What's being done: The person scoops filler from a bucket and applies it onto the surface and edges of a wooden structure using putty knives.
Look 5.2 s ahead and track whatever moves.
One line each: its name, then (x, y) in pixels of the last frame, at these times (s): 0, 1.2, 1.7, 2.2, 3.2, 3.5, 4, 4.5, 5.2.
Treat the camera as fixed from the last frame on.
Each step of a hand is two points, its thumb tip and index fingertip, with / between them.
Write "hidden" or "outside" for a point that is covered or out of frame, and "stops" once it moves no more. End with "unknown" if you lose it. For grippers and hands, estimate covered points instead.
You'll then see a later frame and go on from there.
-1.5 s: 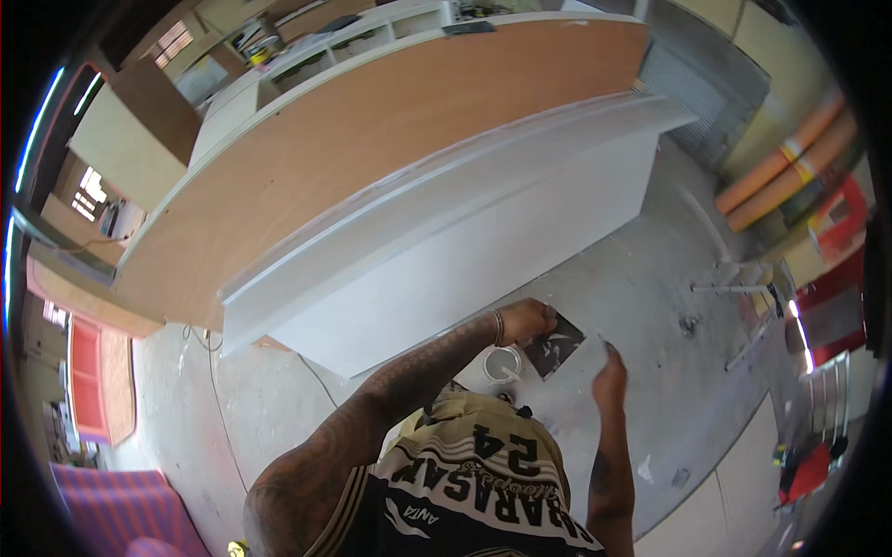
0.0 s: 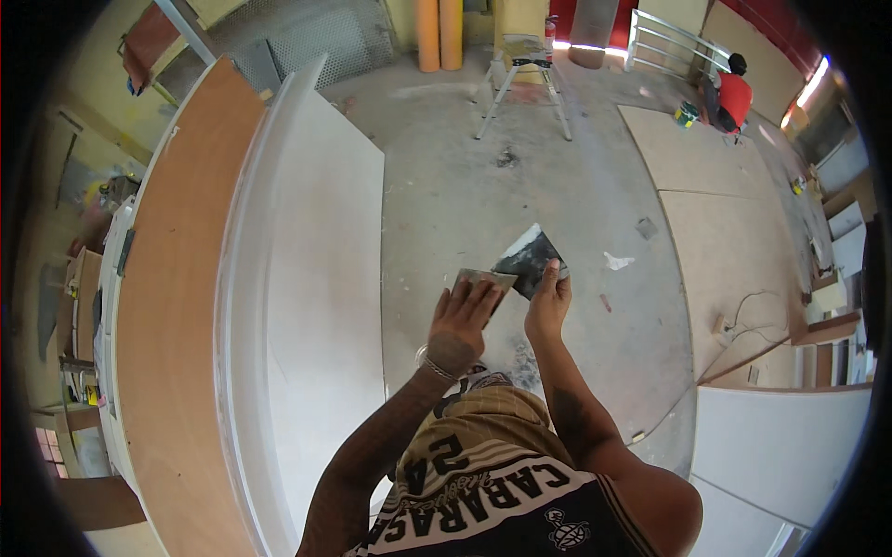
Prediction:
flat metal putty blade: (484, 288) (446, 269) (493, 260) (483, 225) (509, 247) (527, 292) (426, 300) (379, 327) (330, 430)
flat metal putty blade: (530, 260) (448, 305) (516, 277) (538, 288) (624, 322) (555, 256) (431, 314) (399, 347) (351, 434)
left hand: (475, 316)/(493, 284) (456, 298)/(463, 297) (495, 261)/(490, 250) (480, 227)/(483, 238) (513, 235)/(522, 243) (502, 292)/(512, 295) (436, 322)/(431, 305) (376, 333)/(398, 314) (333, 442)/(332, 414)
right hand: (551, 264)/(543, 266) (496, 321)/(481, 302) (527, 296)/(528, 270) (538, 300)/(543, 273) (615, 335)/(622, 329) (551, 279)/(553, 260) (441, 319)/(426, 297) (403, 351)/(386, 332) (351, 438)/(338, 431)

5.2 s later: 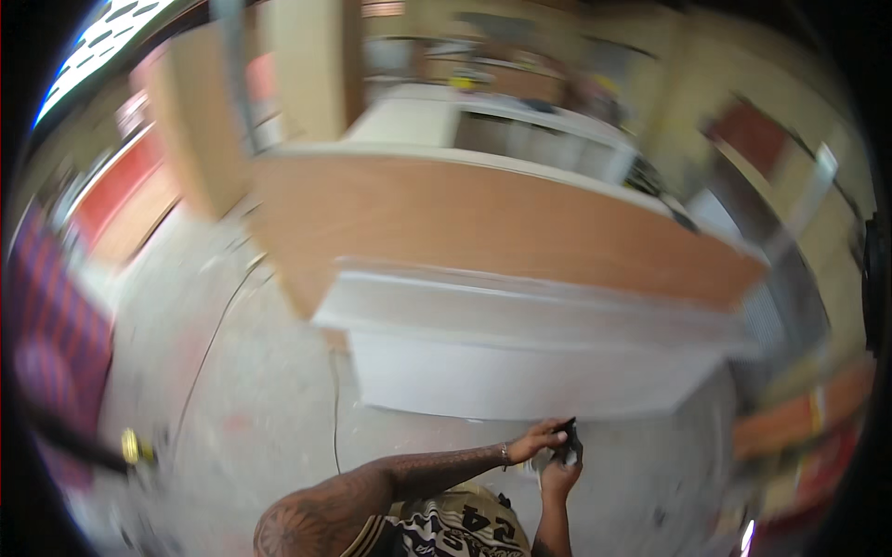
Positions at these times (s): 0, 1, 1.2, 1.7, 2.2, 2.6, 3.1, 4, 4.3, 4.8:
flat metal putty blade: (563, 426) (319, 444) (312, 446) (369, 440) (361, 449) (336, 455) (332, 446) stops
flat metal putty blade: (566, 448) (345, 438) (345, 453) (391, 442) (378, 454) (354, 449) (347, 445) (352, 444) (346, 440) (331, 444)
left hand: (561, 433)/(571, 426) (317, 442)/(326, 426) (316, 444)/(323, 430) (366, 445)/(375, 430) (367, 455)/(367, 437) (334, 453)/(346, 443) (331, 445)/(341, 442) (337, 454)/(342, 448) (332, 450)/(335, 438) (327, 461)/(322, 436)
right hand: (563, 448)/(568, 436) (351, 445)/(342, 434) (352, 458)/(338, 444) (396, 451)/(387, 438) (380, 460)/(371, 448) (356, 456)/(349, 446) (351, 456)/(338, 441) (350, 451)/(344, 439) (354, 448)/(346, 437) (331, 454)/(320, 441)

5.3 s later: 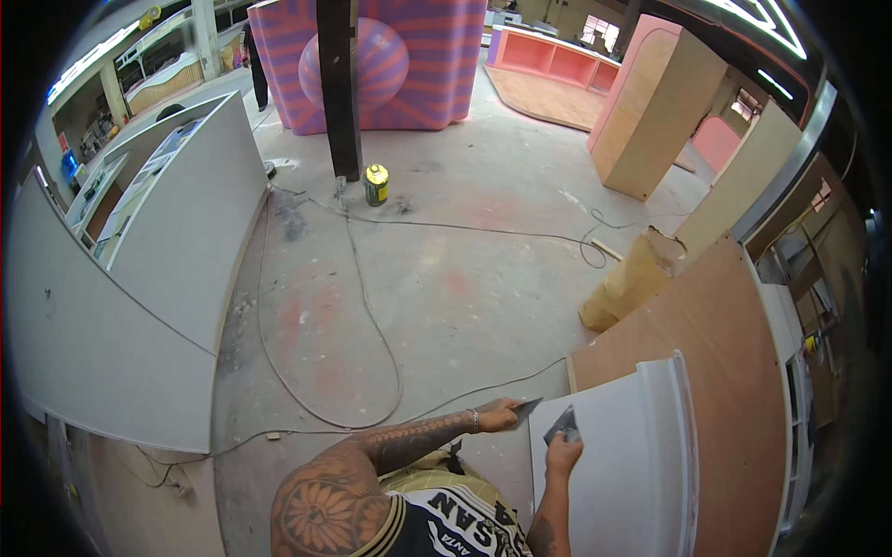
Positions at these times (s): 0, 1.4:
flat metal putty blade: (524, 411) (570, 525)
flat metal putty blade: (563, 426) (564, 533)
left hand: (513, 420)/(532, 407) (574, 518)/(575, 519)
right hand: (558, 428)/(563, 424) (559, 542)/(568, 542)

